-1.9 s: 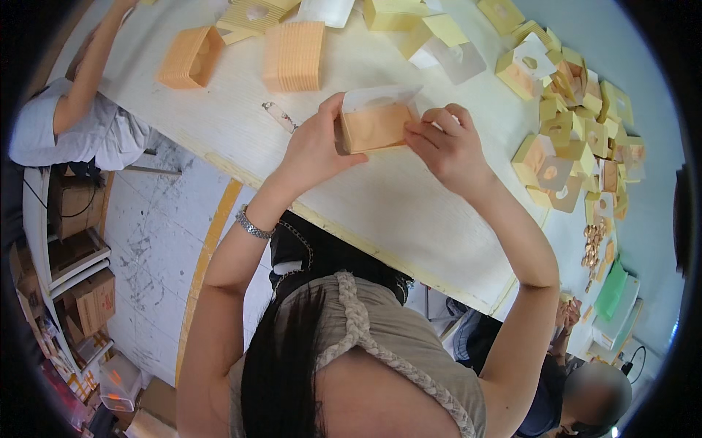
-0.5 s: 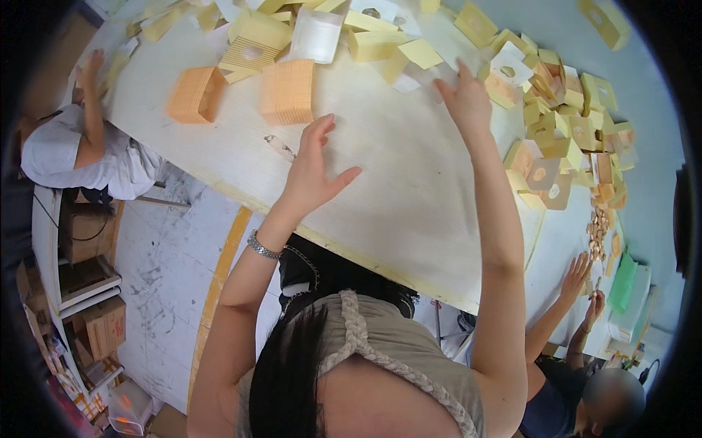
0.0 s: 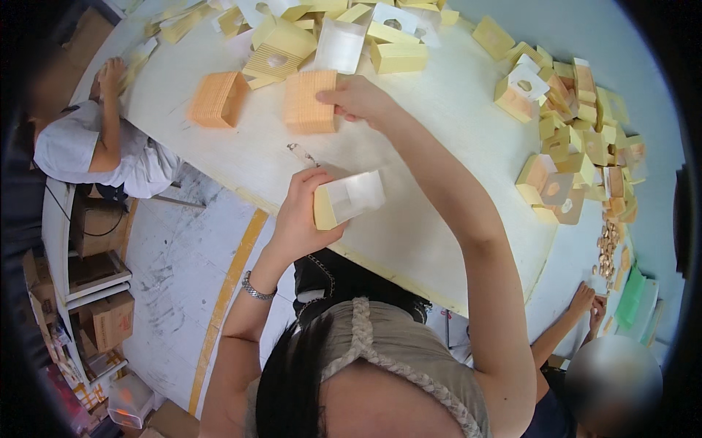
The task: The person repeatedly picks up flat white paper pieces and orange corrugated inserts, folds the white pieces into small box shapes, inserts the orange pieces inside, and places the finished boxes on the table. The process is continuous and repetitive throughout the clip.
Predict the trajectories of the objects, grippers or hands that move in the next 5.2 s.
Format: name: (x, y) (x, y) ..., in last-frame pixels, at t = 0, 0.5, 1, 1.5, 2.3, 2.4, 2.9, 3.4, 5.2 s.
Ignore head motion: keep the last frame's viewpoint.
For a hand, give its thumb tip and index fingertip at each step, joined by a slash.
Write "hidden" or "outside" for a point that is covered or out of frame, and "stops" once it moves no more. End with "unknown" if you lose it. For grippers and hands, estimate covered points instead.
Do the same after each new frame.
stack of orange inserts: (310, 102) (304, 102) (304, 102) (304, 102) (304, 102) (304, 102) (304, 102) (304, 102) (254, 87)
yellow and white paper box: (347, 199) (356, 179) (376, 152) (387, 156) (389, 153) (388, 156) (392, 167) (391, 166) hidden
orange insert: hidden (401, 128) (408, 170) (383, 165) (386, 162) (385, 163) (387, 173) (390, 171) hidden
left hand: (342, 220)/(330, 176) (350, 203)/(330, 154) (368, 187)/(351, 141) (378, 193)/(360, 145) (380, 191)/(364, 144) (381, 190)/(363, 144) (381, 196)/(367, 152) (380, 194)/(368, 146) (297, 192)/(279, 165)
right hand: (320, 97)/(323, 99) (397, 114)/(399, 111) (425, 202)/(411, 177) (420, 182)/(403, 166) (406, 183)/(413, 154) (401, 183)/(409, 152) (413, 196)/(411, 176) (424, 194)/(413, 175) (259, 91)/(278, 103)

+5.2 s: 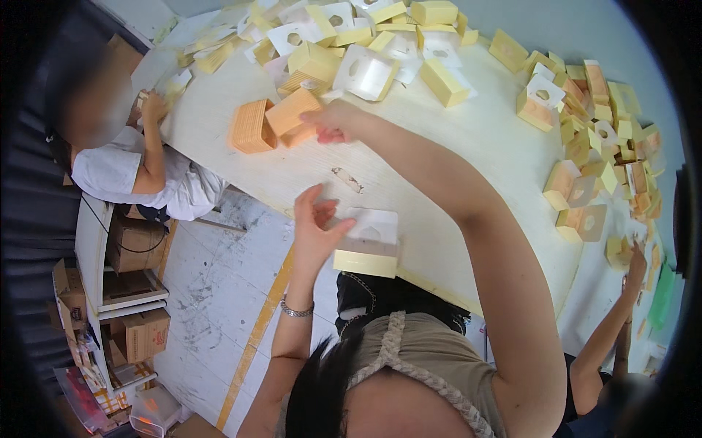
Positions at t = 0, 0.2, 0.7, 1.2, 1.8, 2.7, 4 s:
stack of orange inserts: (294, 116) (327, 111) (355, 133) (346, 131) stops
yellow and white paper box: (367, 243) (367, 243) (418, 231) (405, 202) (420, 178) (429, 183) hidden
orange insert: hidden hidden hidden (416, 129) (464, 204) (426, 190) hidden
yellow and white paper box: (445, 82) (445, 82) (445, 82) (445, 82) (445, 82) (445, 82) (451, 113)
left hand: (341, 213)/(323, 188) (387, 212)/(378, 183) (421, 267)/(410, 253) (406, 234)/(397, 208) (417, 209)/(392, 149) (419, 215)/(406, 158) (397, 180)/(376, 147)
right hand: (299, 120)/(317, 131) (325, 93)/(332, 97) (357, 118)/(364, 116) (410, 111)/(405, 115) (477, 220)/(466, 197) (451, 208)/(445, 193) (449, 141)/(456, 121)

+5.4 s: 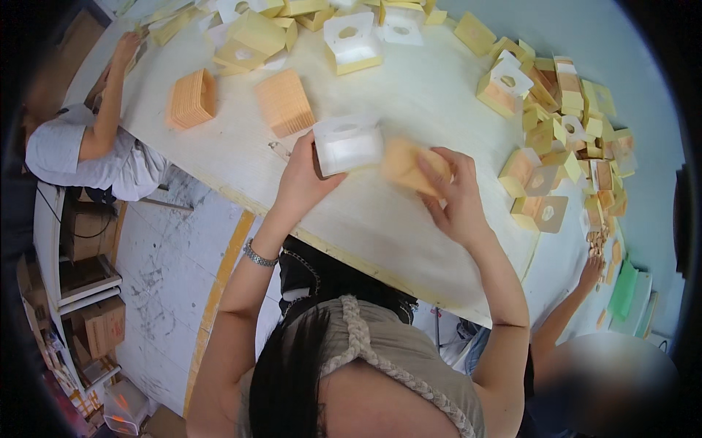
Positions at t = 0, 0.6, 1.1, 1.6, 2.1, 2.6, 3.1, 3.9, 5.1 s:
yellow and white paper box: (348, 146) (363, 152) (365, 155) (369, 157) (366, 153) (368, 154) (528, 39) hidden hidden
orange insert: (415, 166) (363, 159) (366, 162) (370, 161) (367, 158) (369, 159) hidden hidden hidden
yellow and white paper box: hidden hidden hidden hidden hidden hidden hidden (384, 151) (364, 160)
left hand: (347, 175)/(322, 131) (356, 189)/(335, 142) (358, 187)/(337, 144) (358, 187)/(338, 145) (359, 186)/(339, 144) (359, 188)/(339, 149) (350, 176)/(323, 124) (362, 191)/(332, 132) (358, 191)/(330, 123)
right hand: (422, 188)/(417, 156) (401, 175)/(386, 161) (405, 177)/(397, 165) (409, 185)/(405, 176) (390, 186)/(388, 179) (398, 185)/(391, 175) (470, 100)/(473, 86) (291, 94)/(307, 99) (409, 191)/(387, 172)

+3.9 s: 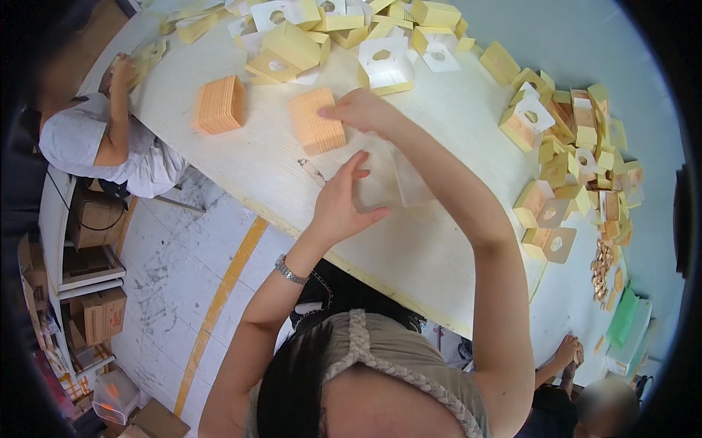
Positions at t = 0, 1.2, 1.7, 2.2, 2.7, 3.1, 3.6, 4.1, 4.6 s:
stack of orange inserts: (317, 120) (327, 115) (327, 115) (327, 115) (327, 115) (327, 115) (327, 115) (339, 112) (339, 112)
yellow and white paper box: (411, 177) (391, 185) (396, 177) (399, 190) (570, 103) hidden hidden hidden hidden
orange insert: hidden (414, 188) (393, 184) (396, 194) (570, 106) hidden hidden hidden hidden
yellow and white paper box: hidden (461, 110) (461, 110) (461, 110) (461, 110) (443, 124) (344, 203) (354, 186) (395, 164)
orange insert: hidden hidden hidden hidden hidden hidden hidden (419, 135) (465, 179)
left hand: (386, 214)/(362, 154) (381, 213)/(361, 145) (385, 212)/(369, 147) (385, 215)/(374, 155) (383, 206)/(364, 142) (388, 205)/(371, 147) (342, 226)/(318, 190) (356, 213)/(327, 170) (382, 191)/(368, 138)
right hand: (324, 111)/(339, 118) (432, 219)/(414, 199) (427, 202)/(416, 188) (421, 220)/(416, 209) (500, 141)/(513, 129) (442, 146)/(434, 151) (335, 110)/(345, 117) (425, 131)/(430, 126) (466, 199)/(463, 181)

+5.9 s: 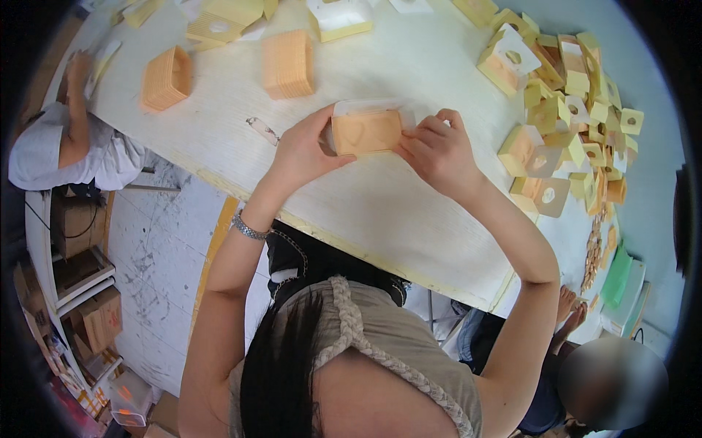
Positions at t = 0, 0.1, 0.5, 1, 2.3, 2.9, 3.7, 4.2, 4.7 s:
yellow and white paper box: (340, 16) (340, 16) (340, 16) (340, 16) (340, 16) (340, 16) (340, 16) (340, 16) (349, 107)
yellow box with orange insert and white lid: (508, 60) (508, 60) (508, 60) (508, 60) (508, 60) (512, 75) hidden hidden hidden
yellow box with orange insert: (475, 10) (475, 10) (475, 10) (475, 10) (475, 10) (475, 10) outside (507, 58) (506, 51)
left hand: (351, 160)/(335, 108) (350, 160)/(335, 109) (350, 160)/(336, 109) (354, 158)/(339, 107) (321, 150)/(320, 94) (326, 159)/(323, 107) (330, 166)/(331, 123) (336, 158)/(342, 118) (341, 150)/(307, 91)
right hand: (400, 149)/(407, 144) (399, 149)/(406, 144) (402, 160)/(403, 148) (365, 169)/(358, 134) (444, 44)/(464, 28) (486, 37)/(489, 18) (493, 11)/outside (483, 83)/(490, 74) (311, 152)/(329, 151)

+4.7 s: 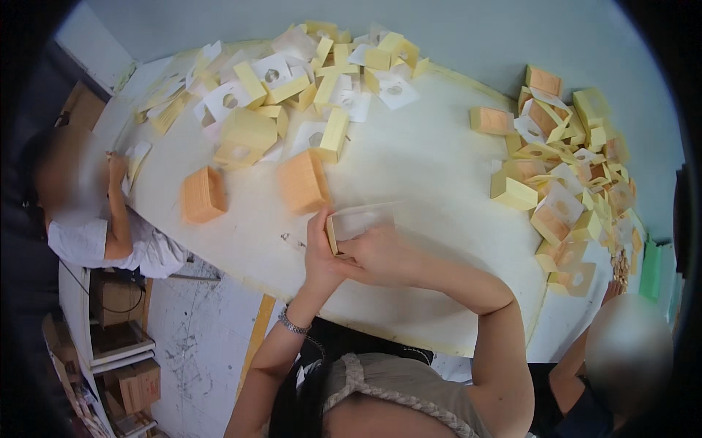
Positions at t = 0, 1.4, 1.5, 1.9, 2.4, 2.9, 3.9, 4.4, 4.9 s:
stack of orange inserts: (302, 181) (302, 181) (302, 181) (302, 181) (302, 181) (302, 181) (286, 176) (260, 161) (267, 159)
yellow and white paper box: (360, 227) (321, 219) (323, 217) (330, 232) (327, 234) (331, 233) (413, 194) (484, 129) (484, 129)
orange insert: hidden (391, 256) (392, 264) (336, 239) (322, 243) (327, 240) (415, 199) (480, 139) (480, 139)
yellow and white paper box: (324, 136) (324, 136) (324, 136) (324, 136) (324, 136) (324, 136) (324, 136) (365, 169) (288, 218)
left hand: (363, 252)/(325, 209) (323, 245)/(307, 205) (322, 244)/(307, 203) (333, 261)/(322, 206) (332, 264)/(318, 202) (330, 262)/(320, 203) (304, 236)/(296, 189) (311, 230)/(285, 183) (297, 246)/(258, 199)
right hand: (337, 264)/(352, 258) (392, 263)/(390, 231) (394, 274)/(391, 242) (350, 258)/(332, 238) (350, 264)/(332, 251) (363, 258)/(351, 242) (408, 228)/(411, 206) (329, 195)/(339, 199) (267, 160)/(279, 159)

